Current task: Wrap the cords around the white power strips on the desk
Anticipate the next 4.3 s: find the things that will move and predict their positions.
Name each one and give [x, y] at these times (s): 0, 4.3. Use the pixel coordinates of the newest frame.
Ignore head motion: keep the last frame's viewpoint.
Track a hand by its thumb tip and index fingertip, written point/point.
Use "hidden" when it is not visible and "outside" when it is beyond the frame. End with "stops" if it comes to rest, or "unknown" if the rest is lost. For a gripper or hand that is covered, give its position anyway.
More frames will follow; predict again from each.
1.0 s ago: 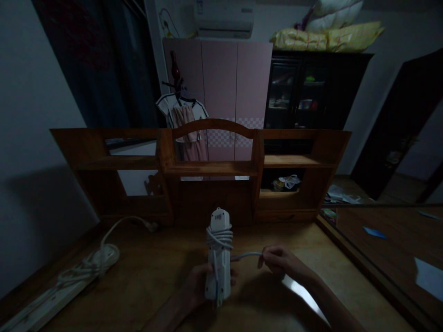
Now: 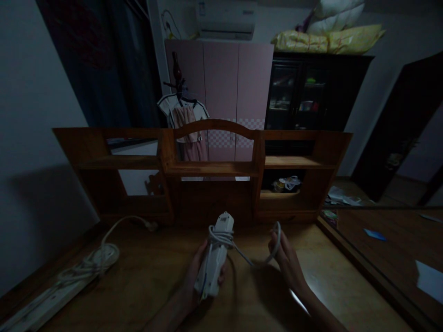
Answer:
left hand: [210, 243]/[224, 256] [219, 250]/[222, 253]
right hand: [275, 238]/[270, 240] [300, 232]/[298, 234]

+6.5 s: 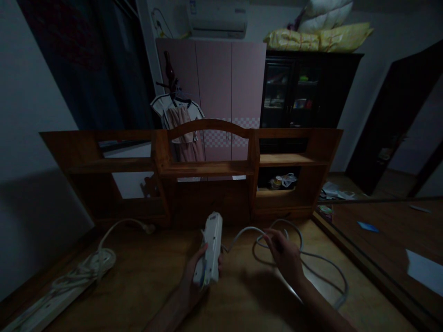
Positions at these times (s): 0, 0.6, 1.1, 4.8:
white power strip with gray cord: [210, 247] [215, 268] [216, 280] [216, 306]
left hand: [209, 245]/[221, 252] [220, 262]/[229, 265] [217, 258]/[233, 279] [226, 285]/[234, 290]
right hand: [267, 240]/[266, 234] [252, 257]/[246, 246] [266, 240]/[265, 236] [244, 265]/[236, 270]

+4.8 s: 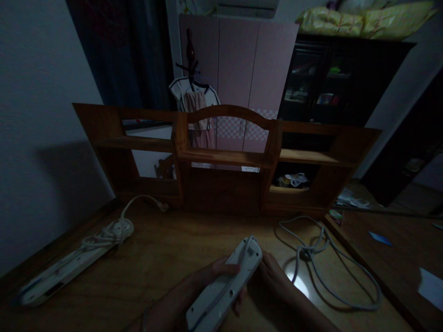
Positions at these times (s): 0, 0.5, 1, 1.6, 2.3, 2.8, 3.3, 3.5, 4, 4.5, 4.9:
white power strip with gray cord: [226, 286] [225, 273] [222, 273] [220, 273] [205, 243] [226, 261] [211, 248] [200, 237] [200, 239] [199, 242] [221, 267]
left hand: [237, 269]/[244, 275] [235, 243]/[245, 256] [228, 242]/[238, 252] [233, 239]/[239, 252] [217, 224]/[212, 215] [238, 257]/[239, 238] [211, 229]/[209, 227] [202, 216]/[204, 223] [202, 213]/[211, 220] [210, 217]/[207, 215] [243, 256]/[243, 245]
right hand: [256, 254]/[246, 257] [248, 257]/[245, 263] [259, 246]/[257, 252] [252, 251]/[251, 256] [228, 230]/[233, 231] [223, 242]/[232, 240] [223, 215]/[232, 222] [224, 211]/[230, 218] [234, 209]/[237, 211] [232, 219]/[237, 223] [235, 230]/[236, 233]

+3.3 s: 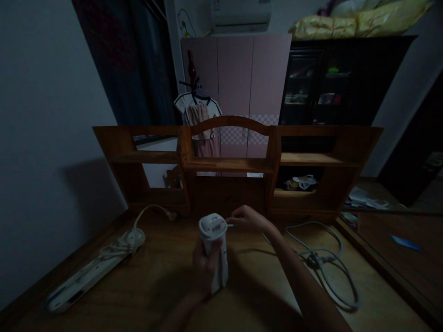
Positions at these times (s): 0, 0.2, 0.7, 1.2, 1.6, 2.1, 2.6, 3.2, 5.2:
white power strip with gray cord: [217, 255] [206, 244] [206, 246] [206, 249] [226, 273] [223, 262] [215, 254] [212, 252] [217, 261]
left hand: [216, 235]/[215, 234] [207, 223]/[209, 230] [207, 220]/[216, 227] [215, 224]/[213, 222] [248, 262]/[248, 252] [232, 252]/[229, 241] [228, 238]/[224, 230] [225, 234]/[222, 233] [227, 244]/[226, 239]
right hand: [226, 221]/[237, 228] [228, 218]/[235, 225] [237, 215]/[240, 217] [235, 225]/[239, 229] [237, 236]/[239, 239] [233, 222]/[238, 228] [237, 223]/[237, 228] [246, 224]/[246, 226] [222, 244]/[213, 227]

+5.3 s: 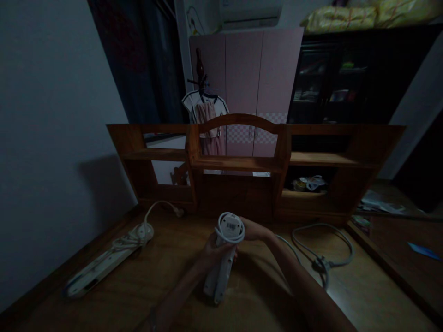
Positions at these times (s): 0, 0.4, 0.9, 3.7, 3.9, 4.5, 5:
white power strip with gray cord: [223, 258] [221, 255] [225, 260] [217, 244] [218, 245] [222, 252] [224, 253]
right hand: [229, 241]/[223, 232] [241, 226]/[234, 227] [249, 220]/[243, 222] [226, 225]/[230, 222] [226, 224]/[230, 217] [225, 218]/[225, 217] [233, 215]/[229, 222]

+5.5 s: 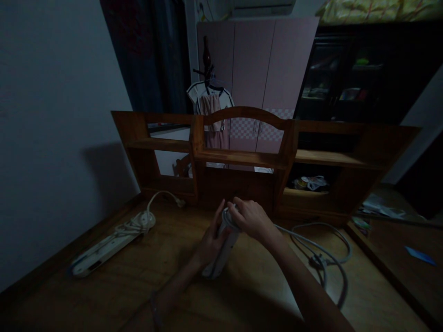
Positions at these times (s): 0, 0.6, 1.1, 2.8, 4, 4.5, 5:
left hand: [230, 226]/[225, 205] [231, 224]/[230, 209] [227, 221]/[226, 205] [217, 212]/[238, 231] unknown
right hand: [230, 206]/[235, 213] [235, 208]/[236, 215] [232, 204]/[231, 212] [233, 205]/[235, 220] [225, 218]/[236, 216] [227, 215]/[236, 216] [227, 212]/[239, 217]

